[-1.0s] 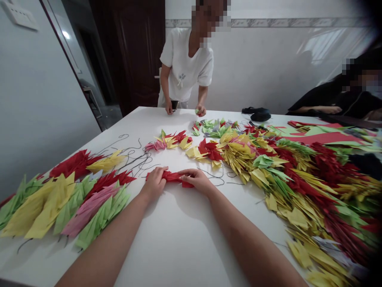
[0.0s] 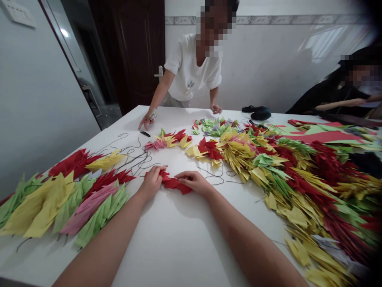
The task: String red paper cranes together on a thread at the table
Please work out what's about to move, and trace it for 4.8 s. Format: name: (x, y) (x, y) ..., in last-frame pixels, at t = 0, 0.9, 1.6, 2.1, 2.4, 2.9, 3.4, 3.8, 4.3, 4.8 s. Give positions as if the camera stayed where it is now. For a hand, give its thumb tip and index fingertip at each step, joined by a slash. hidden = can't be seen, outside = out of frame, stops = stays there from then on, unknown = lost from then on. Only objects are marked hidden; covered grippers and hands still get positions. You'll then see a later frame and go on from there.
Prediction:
string of red paper cranes: (171, 182) (171, 181) (168, 178) (168, 178) (169, 178) (169, 178) (165, 175) (160, 175) (158, 176) (154, 175)
left hand: (159, 175)/(166, 169) (160, 174)/(163, 173) (160, 172)/(163, 172) (160, 172)/(164, 173) (162, 175)/(166, 172) (175, 182)/(175, 175) (171, 177)/(169, 171) (171, 176)/(167, 170) (167, 177)/(165, 171) (159, 176)/(162, 168)
right hand: (178, 180)/(175, 178) (183, 181)/(180, 180) (186, 175)/(186, 175) (184, 174)/(186, 174) (179, 178)/(180, 177) (178, 176)/(179, 176) (173, 183)/(175, 182) (177, 178)/(177, 181) (186, 172)/(185, 174) (184, 169)/(185, 170)

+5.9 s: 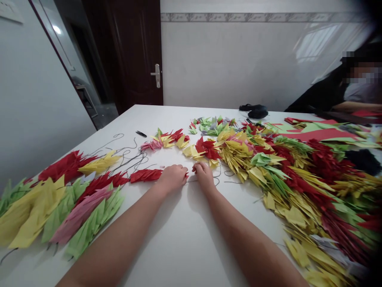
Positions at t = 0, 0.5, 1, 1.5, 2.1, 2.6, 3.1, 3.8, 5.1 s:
string of red paper cranes: (149, 175) (147, 175) (151, 174) (155, 173) (158, 175) (157, 179) stops
left hand: (186, 176)/(185, 175) (182, 163)/(180, 167) (170, 161)/(170, 162) (163, 161)/(164, 162) (163, 174)/(163, 175) (165, 185)/(163, 171) (159, 183)/(159, 175) (159, 178)/(163, 172) (167, 186)/(166, 176)
right hand: (197, 165)/(194, 169) (192, 164)/(187, 167) (184, 166)/(188, 177) (194, 156)/(195, 166) (198, 153)/(199, 163) (197, 155)/(198, 164) (187, 171)/(187, 169) (178, 176)/(171, 173) (170, 183)/(163, 180)

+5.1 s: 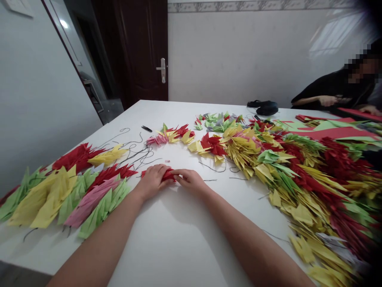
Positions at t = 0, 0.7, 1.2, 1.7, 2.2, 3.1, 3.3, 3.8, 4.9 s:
string of red paper cranes: (164, 174) (160, 173) (158, 172) (163, 170) (186, 169) (176, 173) (176, 173) (183, 174) (179, 174)
left hand: (172, 179)/(172, 170) (168, 174)/(165, 169) (166, 173)/(163, 168) (170, 176)/(167, 165) (161, 169)/(160, 160) (182, 187)/(177, 173) (182, 187)/(177, 171) (186, 181)/(180, 166) (185, 181)/(180, 173)
right hand: (175, 176)/(169, 173) (195, 161)/(202, 172) (198, 158)/(201, 164) (200, 151)/(210, 160) (188, 113)/(196, 128) (209, 113)/(208, 129) (207, 112)/(206, 129) (187, 121)/(188, 137) (195, 115)/(192, 131)

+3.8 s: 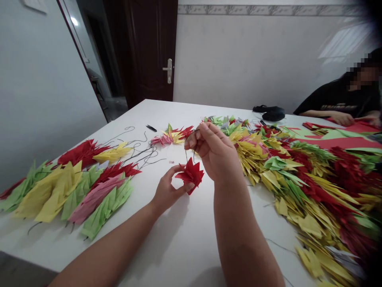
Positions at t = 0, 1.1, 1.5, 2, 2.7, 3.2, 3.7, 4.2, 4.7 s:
string of red paper cranes: (190, 176) (186, 176) (185, 177) (184, 181) (188, 182) (186, 181) (182, 182) (182, 180) (189, 181)
left hand: (192, 184)/(185, 167) (190, 184)/(185, 175) (195, 187)/(187, 175) (195, 195)/(189, 186) (198, 204)/(189, 177) (198, 203)/(190, 176) (186, 186)/(191, 180) (190, 186)/(177, 182) (197, 198)/(185, 175)
right hand: (200, 123)/(199, 139) (210, 118)/(204, 133) (209, 118)/(203, 134) (215, 115)/(209, 132) (219, 114)/(212, 132) (218, 115)/(211, 132) (217, 115)/(210, 132) (217, 116)/(213, 132) (220, 114)/(216, 131)

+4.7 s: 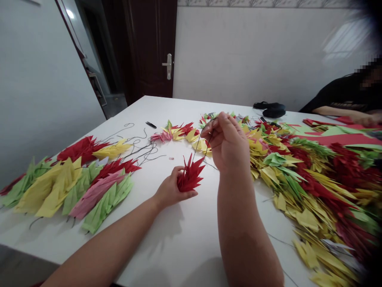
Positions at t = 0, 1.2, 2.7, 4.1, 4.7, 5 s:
string of red paper cranes: (189, 177) (189, 178) (179, 182) (183, 183) (187, 182) (182, 179)
left hand: (197, 193)/(185, 171) (187, 183)/(184, 181) (170, 190)/(173, 178) (182, 191)/(179, 172) (190, 189)/(189, 175) (185, 183)/(184, 176)
right hand: (221, 109)/(217, 126) (222, 110)/(218, 126) (189, 184)/(186, 175) (189, 189)/(188, 170) (193, 186)/(191, 165) (201, 173)/(197, 170)

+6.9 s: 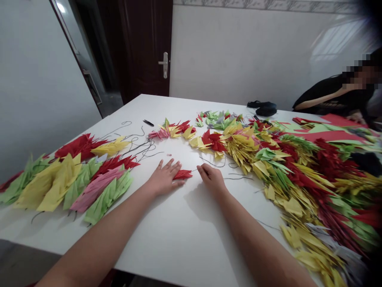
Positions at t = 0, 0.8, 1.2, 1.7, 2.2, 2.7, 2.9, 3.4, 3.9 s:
string of red paper cranes: (178, 175) (175, 170) (137, 125) (123, 142) (124, 146) (124, 149) (127, 149) (136, 144) (127, 147)
left hand: (185, 182)/(183, 165) (179, 173)/(172, 168) (143, 129)/(135, 128) (131, 143)/(122, 141) (132, 145)/(122, 141) (157, 143)/(155, 139) (164, 143)/(161, 141) (148, 120)/(148, 125) (139, 121)/(135, 126)
right hand: (198, 167)/(204, 176) (205, 148)/(205, 155) (180, 114)/(181, 119) (153, 119)/(153, 120) (199, 92)/(192, 93) (301, 139)/(298, 138) (303, 169)/(295, 172) (279, 181)/(272, 183) (281, 181)/(277, 183)

